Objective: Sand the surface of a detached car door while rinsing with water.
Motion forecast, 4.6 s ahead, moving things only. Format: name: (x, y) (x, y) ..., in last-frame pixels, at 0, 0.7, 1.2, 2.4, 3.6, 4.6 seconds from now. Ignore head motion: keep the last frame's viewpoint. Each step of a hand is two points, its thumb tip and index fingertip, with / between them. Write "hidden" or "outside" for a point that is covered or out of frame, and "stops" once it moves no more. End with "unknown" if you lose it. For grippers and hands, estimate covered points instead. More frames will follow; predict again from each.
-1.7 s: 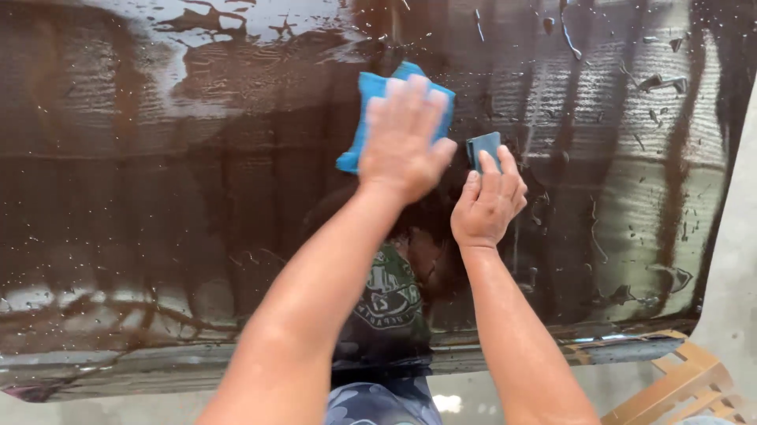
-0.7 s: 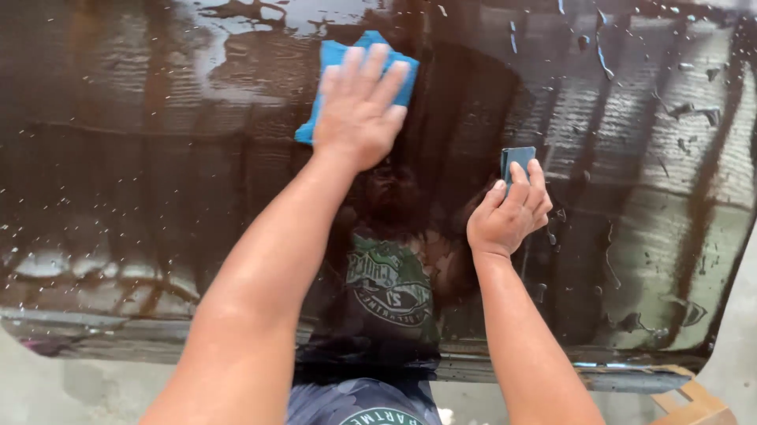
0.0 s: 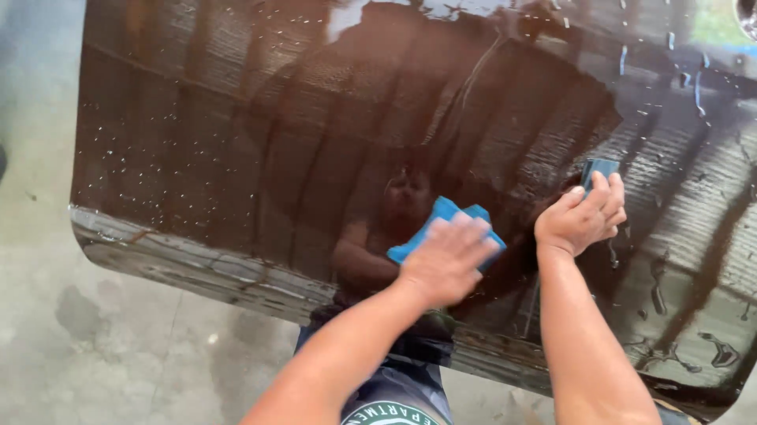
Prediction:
blue cloth: (450, 234) (152, 190) (133, 189) (435, 281) (214, 161) (265, 109)
grey sandpaper block: (600, 178) (449, 206) (348, 242) (540, 301) (268, 253) (307, 210)
left hand: (472, 274)/(487, 240) (202, 200)/(182, 164) (180, 197)/(161, 162) (445, 330)/(472, 300) (260, 173)/(239, 133) (310, 130)/(295, 81)
right hand: (576, 189)/(595, 174) (434, 218)/(440, 204) (341, 264)/(341, 248) (523, 305)/(538, 296) (288, 272)/(273, 256) (330, 219)/(314, 207)

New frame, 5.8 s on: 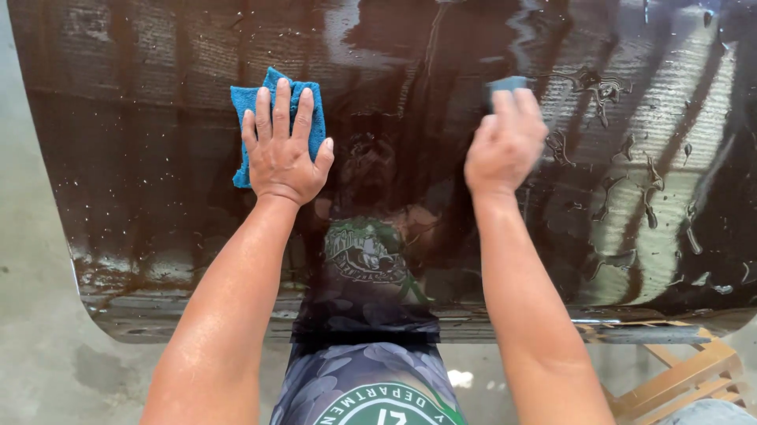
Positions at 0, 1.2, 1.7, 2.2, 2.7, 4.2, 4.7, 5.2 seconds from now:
blue cloth: (277, 123) (275, 123) (274, 123) (273, 121) (464, 73) (237, 183) stops
grey sandpaper block: (509, 93) (342, 150) (396, 65) (519, 77) (570, 180) (487, 127) (454, 101) (445, 86)
left hand: (327, 143)/(306, 90) (321, 146)/(303, 94) (319, 148)/(303, 94) (322, 143)/(303, 90) (505, 116)/(507, 57) (288, 182)/(252, 145) stops
right hand: (472, 121)/(470, 98) (372, 161)/(352, 147) (409, 100)/(397, 79) (508, 114)/(508, 91) (554, 198)/(565, 178) (469, 156)/(470, 139) (428, 136)/(421, 114) (430, 122)/(429, 102)

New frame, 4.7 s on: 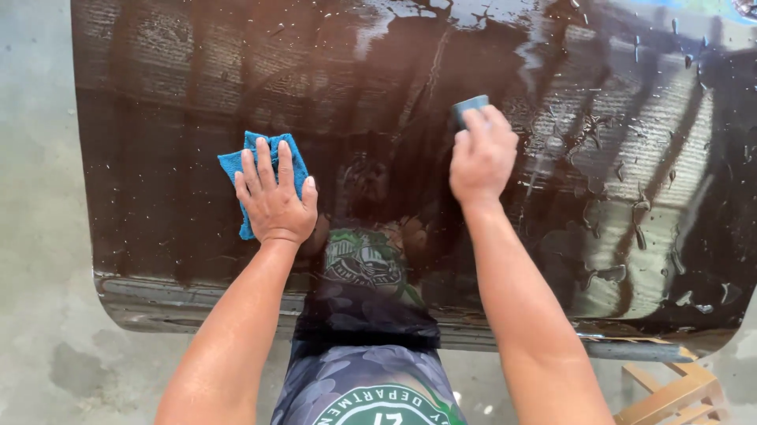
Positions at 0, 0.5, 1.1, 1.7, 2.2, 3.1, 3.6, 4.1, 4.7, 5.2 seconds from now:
blue cloth: (264, 177) (264, 177) (260, 179) (263, 177) (290, 136) (570, 140) (285, 91) (263, 149) stops
grey sandpaper block: (472, 113) (465, 100) (477, 80) (378, 101) (541, 126) (616, 216) (580, 137) (381, 186) (409, 133) (381, 147)
left hand: (309, 181)/(280, 145) (308, 181)/(280, 145) (308, 182)/(279, 145) (310, 182)/(281, 145) (343, 143)/(314, 103) (589, 178)/(615, 146) (334, 96)/(308, 56) (309, 146)/(277, 112) stops
right hand: (446, 144)/(442, 123) (448, 131)/(449, 113) (451, 104)/(453, 81) (382, 136)/(369, 116) (528, 150)/(538, 129) (599, 223)/(615, 209) (565, 151)/(579, 132) (408, 197)/(391, 185) (421, 160)/(411, 142) (404, 162)/(387, 145)

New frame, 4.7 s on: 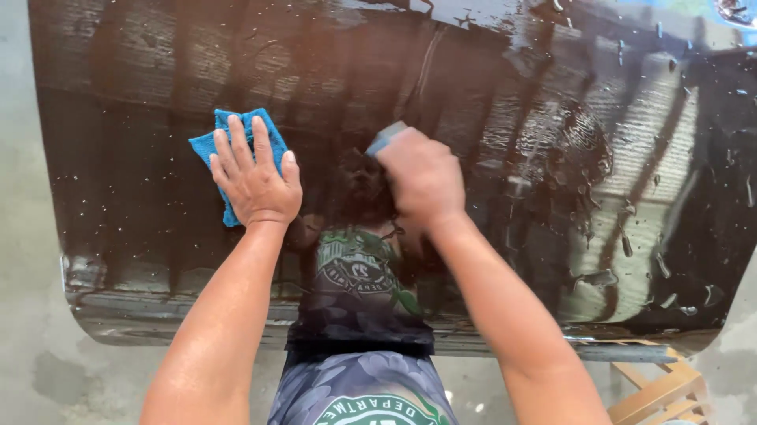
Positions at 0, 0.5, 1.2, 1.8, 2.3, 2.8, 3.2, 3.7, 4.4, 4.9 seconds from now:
blue cloth: (240, 157) (238, 159) (240, 157) (237, 158) (238, 158) (238, 159) (241, 156) (377, 95) (240, 186) (234, 254)
grey sandpaper block: (388, 142) (359, 156) (351, 78) (293, 134) (333, 166) (331, 194) (374, 176) (458, 202) (531, 158) (429, 197)
left hand: (289, 156)/(253, 120) (287, 156)/(252, 121) (288, 157)/(254, 122) (287, 157)/(252, 122) (290, 158)/(254, 122) (288, 157)/(253, 119) (292, 155)/(253, 118) (427, 120)/(407, 67) (295, 188)/(266, 154) (279, 249)/(246, 219)
right hand: (402, 169)/(390, 152) (384, 171)/(365, 154) (362, 110)/(341, 93) (327, 148)/(304, 129) (364, 175)/(346, 161) (371, 200)/(349, 185) (403, 198)/(385, 185) (476, 216)/(472, 197) (513, 179)/(524, 158) (435, 224)/(423, 212)

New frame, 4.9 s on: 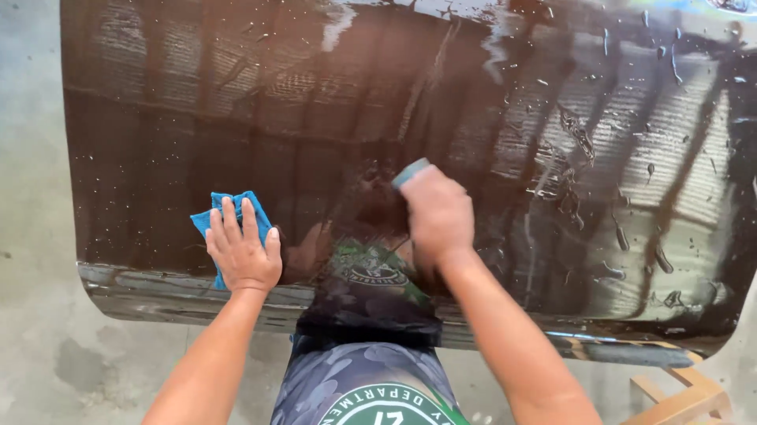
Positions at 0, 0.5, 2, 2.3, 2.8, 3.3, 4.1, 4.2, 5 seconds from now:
blue cloth: (232, 231) (236, 235) (381, 280) (208, 276) (198, 275) (228, 264) (250, 190) (250, 186) (251, 182)
grey sandpaper block: (413, 176) (295, 259) (559, 279) (476, 278) (367, 272) (299, 289) (367, 185) (313, 256) (402, 115)
left hand: (275, 229)/(244, 199) (278, 235)/(252, 203) (406, 315)/(415, 283) (252, 288)/(234, 257) (242, 282)/(222, 251) (272, 271)/(254, 237) (297, 198)/(273, 161) (297, 193)/(273, 157) (289, 194)/(273, 155)
right hand: (418, 203)/(406, 191) (321, 275)/(305, 262) (543, 290)/(557, 274) (465, 293)/(473, 277) (373, 296)/(365, 282) (327, 301)/(308, 287) (369, 221)/(356, 201) (342, 257)/(324, 243) (383, 151)/(369, 134)

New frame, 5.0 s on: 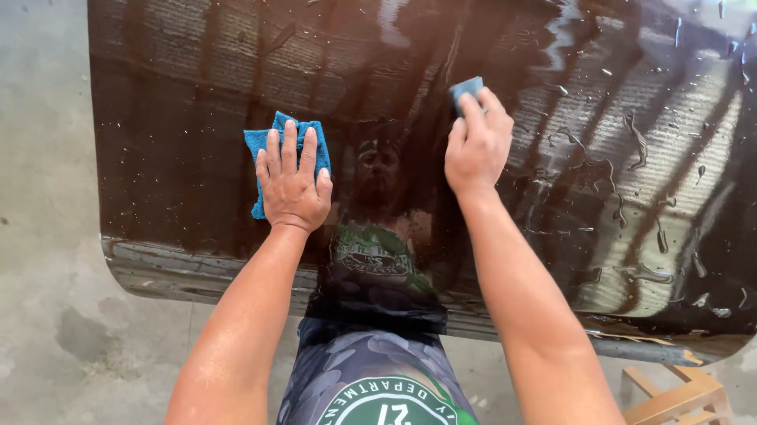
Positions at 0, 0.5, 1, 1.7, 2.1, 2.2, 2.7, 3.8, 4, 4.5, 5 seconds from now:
blue cloth: (286, 158) (287, 158) (288, 156) (287, 154) (288, 153) (287, 151) (288, 152) (302, 271) (408, 319) outside outside
grey sandpaper block: (467, 94) (454, 71) (342, 182) (440, 42) (340, 264) (381, 190) (378, 274) (455, 284) (428, 323) outside outside
left hand: (324, 174)/(311, 130) (324, 173)/(310, 130) (323, 175)/(313, 130) (321, 174)/(313, 130) (323, 172)/(314, 129) (323, 172)/(313, 128) (325, 169)/(315, 124) (333, 269)/(338, 254) (403, 299)/(414, 292) outside/(540, 411) outside
right hand: (440, 133)/(428, 113) (437, 116)/(423, 99) (369, 197)/(349, 184) (428, 79)/(417, 51) (367, 272)/(349, 260) (403, 212)/(386, 198) (410, 274)/(391, 263) (452, 292)/(463, 279) (431, 340)/(443, 322) outside outside

